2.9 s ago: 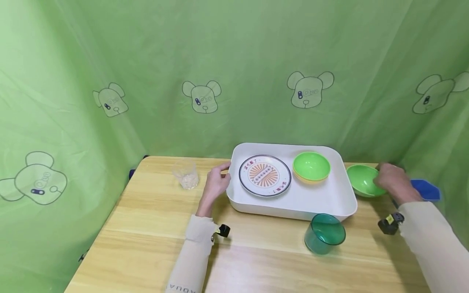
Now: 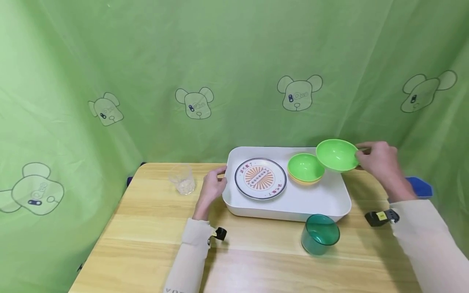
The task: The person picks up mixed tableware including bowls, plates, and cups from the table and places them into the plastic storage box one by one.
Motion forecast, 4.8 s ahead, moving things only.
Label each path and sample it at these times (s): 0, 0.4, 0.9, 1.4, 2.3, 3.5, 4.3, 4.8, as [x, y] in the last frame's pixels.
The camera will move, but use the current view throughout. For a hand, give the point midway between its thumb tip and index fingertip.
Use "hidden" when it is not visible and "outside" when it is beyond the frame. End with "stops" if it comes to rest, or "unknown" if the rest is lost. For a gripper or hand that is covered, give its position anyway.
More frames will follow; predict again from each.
green plastic bowl: [338, 155] [330, 157] [322, 159] [311, 162] [310, 162] [306, 165] stops
left hand: [238, 172] [241, 169] [270, 159] [302, 157] [303, 159] [301, 163] [286, 156] [253, 158]
right hand: [367, 150] [360, 152] [350, 153] [338, 155] [345, 156] [354, 183] stops

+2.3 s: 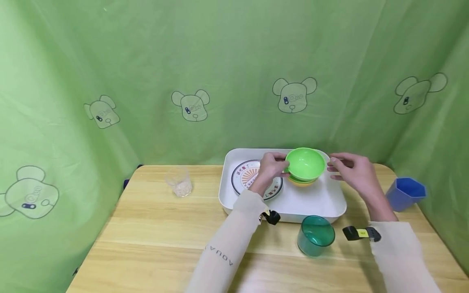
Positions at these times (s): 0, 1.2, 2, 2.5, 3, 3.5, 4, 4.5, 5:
left hand: [299, 161] [297, 164] [282, 158] [249, 159] [206, 162] [186, 169] [182, 175] [182, 178] [184, 180]
right hand: [340, 157] [349, 184] stops

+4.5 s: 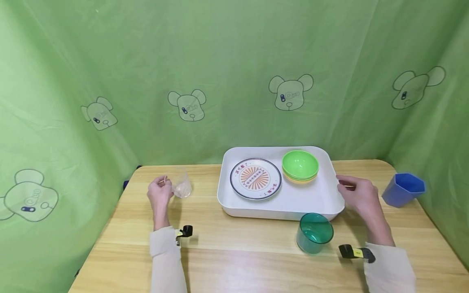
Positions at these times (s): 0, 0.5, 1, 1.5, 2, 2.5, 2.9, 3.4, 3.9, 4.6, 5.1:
clear plastic cup: [180, 183] [182, 187] [185, 184] [190, 176] [205, 174] [215, 174] [232, 173] [251, 174] [262, 174] [274, 177] [284, 180]
left hand: [181, 178] [183, 180] [185, 177] [190, 170] [204, 167] [216, 166] [233, 164] [252, 163] [264, 162] [276, 166] [284, 168]
right hand: [347, 180] [348, 180] [348, 180] [348, 180] [348, 180] [347, 180] [347, 180] [347, 180] [348, 180] [337, 169] [306, 169]

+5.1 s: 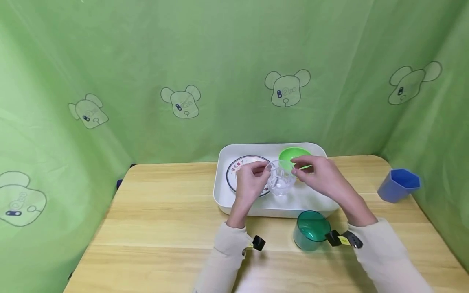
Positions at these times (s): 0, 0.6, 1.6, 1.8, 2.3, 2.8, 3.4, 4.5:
clear plastic cup: [281, 178] [288, 180] [302, 190] stops
teal translucent cup: [312, 230] [312, 230] [312, 230] [312, 230] [312, 230] [312, 230] [313, 233] [266, 183]
left hand: [281, 166] [287, 169] [272, 173] [278, 177] [295, 188] [318, 213] [317, 215] [262, 171]
right hand: [303, 167] [307, 169] [324, 177] [325, 178] [327, 177] [327, 179] [327, 180] [335, 172]

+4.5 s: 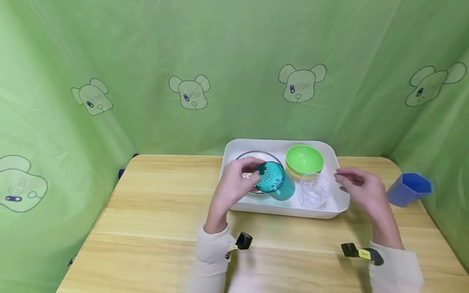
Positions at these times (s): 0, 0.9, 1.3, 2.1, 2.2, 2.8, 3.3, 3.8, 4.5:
teal translucent cup: [275, 181] [268, 170] [273, 172] [281, 174] [282, 173] [292, 173] [315, 168] [323, 178] [320, 183]
left hand: [272, 169] [265, 162] [271, 162] [284, 165] [285, 165] [296, 167] [284, 164] [237, 162] [235, 172]
right hand: [346, 173] [338, 168] [326, 170] [304, 171] [305, 171] [319, 168] [348, 162] [355, 166] [348, 170]

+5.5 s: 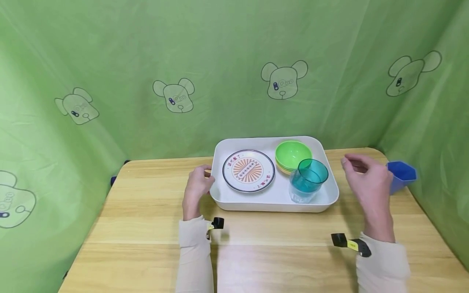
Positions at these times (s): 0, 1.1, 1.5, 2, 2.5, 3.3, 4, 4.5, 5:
blue hexagonal cup: [400, 177] [400, 177] [393, 178] [390, 179] [385, 179] [393, 170] [388, 163] [374, 158] [357, 159]
left hand: [225, 173] [225, 174] [225, 174] [225, 174] [225, 173] [226, 168] [225, 167] [225, 167] [228, 163]
right hand: [356, 157] [424, 173] [421, 176] unknown

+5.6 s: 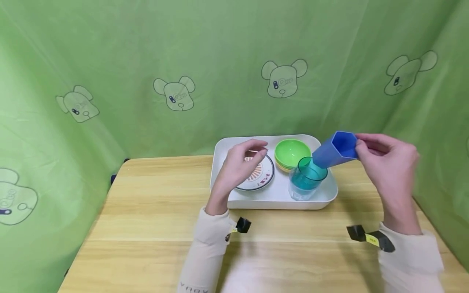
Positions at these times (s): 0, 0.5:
left hand: [278, 148] [321, 141]
right hand: [368, 139] [356, 133]

